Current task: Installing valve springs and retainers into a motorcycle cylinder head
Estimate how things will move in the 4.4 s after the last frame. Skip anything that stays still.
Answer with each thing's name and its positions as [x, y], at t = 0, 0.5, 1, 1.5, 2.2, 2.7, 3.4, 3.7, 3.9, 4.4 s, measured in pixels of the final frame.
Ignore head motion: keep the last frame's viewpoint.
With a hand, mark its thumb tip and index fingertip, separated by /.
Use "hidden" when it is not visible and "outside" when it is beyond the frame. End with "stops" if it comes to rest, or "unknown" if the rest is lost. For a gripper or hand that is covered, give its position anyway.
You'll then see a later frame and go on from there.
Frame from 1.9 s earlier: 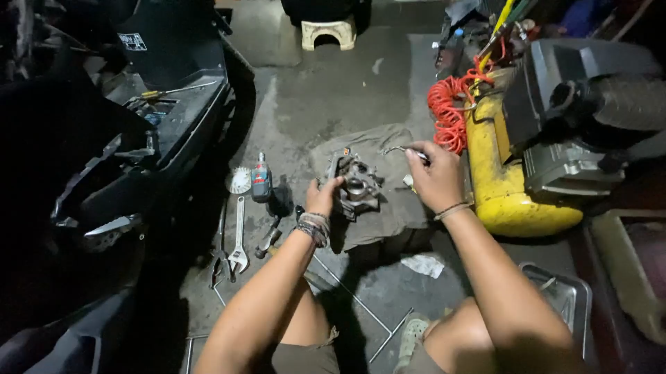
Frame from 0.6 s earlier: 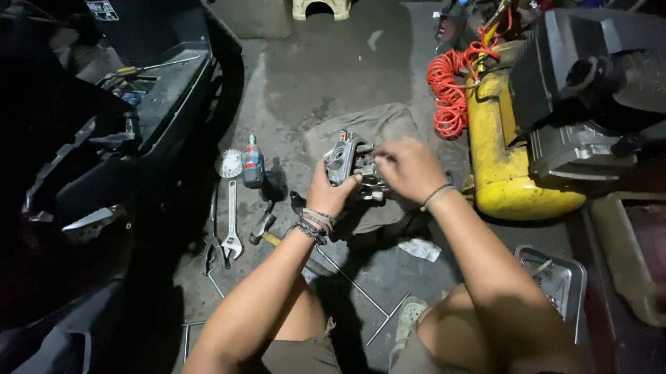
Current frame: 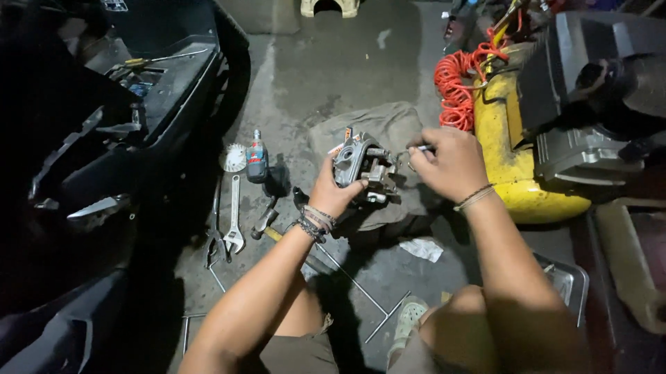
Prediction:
small bent metal wrench: [416, 150] [397, 158] [396, 161] [386, 155] [385, 157] [387, 159] [380, 160] stops
right hand: [415, 155]/[423, 156] [398, 164]/[398, 160] [399, 168]/[401, 163] [391, 163]/[397, 161] [393, 164]/[396, 158] [391, 166]/[392, 160] [387, 168]/[393, 168] stops

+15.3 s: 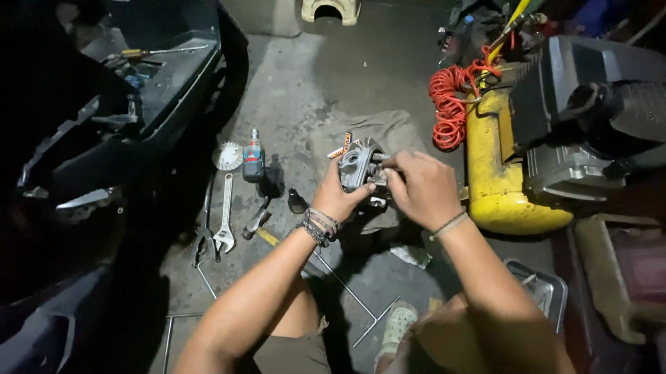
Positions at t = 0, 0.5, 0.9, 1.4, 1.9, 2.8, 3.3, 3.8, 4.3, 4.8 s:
small bent metal wrench: [386, 166] [391, 164] [380, 169] [389, 173] [389, 171] [381, 176] [399, 173] [389, 165] [393, 168] [384, 170]
right hand: [391, 173]/[392, 168] [400, 173]/[403, 165] [388, 178]/[391, 171] [391, 181]/[398, 176] [394, 178]/[400, 172] [390, 182]/[390, 177] [402, 179]/[407, 175] [396, 170]/[397, 165] [404, 174]/[402, 168] [391, 176]/[393, 173]

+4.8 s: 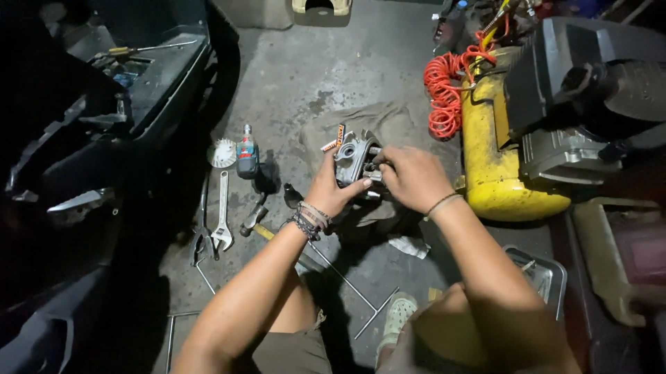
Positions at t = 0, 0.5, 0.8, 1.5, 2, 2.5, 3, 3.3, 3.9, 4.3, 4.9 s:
small bent metal wrench: [379, 163] [395, 156] [389, 162] [378, 164] [380, 161] [384, 167] [381, 158] [377, 162] [383, 166] [376, 157] [386, 159]
right hand: [386, 169]/[388, 166] [398, 161]/[405, 157] [397, 167]/[394, 159] [385, 169]/[386, 166] [388, 166]/[389, 162] [392, 173]/[400, 171] [389, 158]/[396, 157] [387, 165]/[396, 164] [389, 172]/[400, 167] [381, 163]/[395, 164] [389, 168]/[398, 157]

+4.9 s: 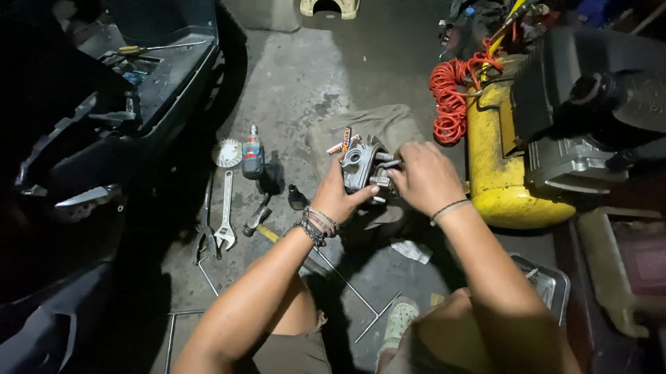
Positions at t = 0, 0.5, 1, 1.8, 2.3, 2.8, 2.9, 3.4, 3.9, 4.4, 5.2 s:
small bent metal wrench: [392, 163] [383, 165] [384, 166] [413, 157] [388, 176] [386, 169] [387, 169] [384, 171] [386, 178] [423, 168] [408, 174]
left hand: [380, 188]/[346, 153] [382, 190]/[348, 152] [383, 194]/[350, 152] [375, 186]/[345, 152] [353, 181]/[331, 155] [360, 184]/[336, 167] [361, 185]/[335, 166] [362, 186]/[336, 159] [354, 190]/[336, 155] [342, 193]/[339, 154] [338, 198]/[342, 156]
right hand: [395, 172]/[404, 161] [390, 163]/[407, 168] [386, 166]/[399, 166] [425, 159]/[445, 170] [398, 180]/[411, 183] [396, 172]/[408, 176] [400, 171]/[411, 172] [395, 177]/[404, 176] [398, 180]/[409, 180] [438, 173]/[446, 178] [415, 174]/[423, 185]

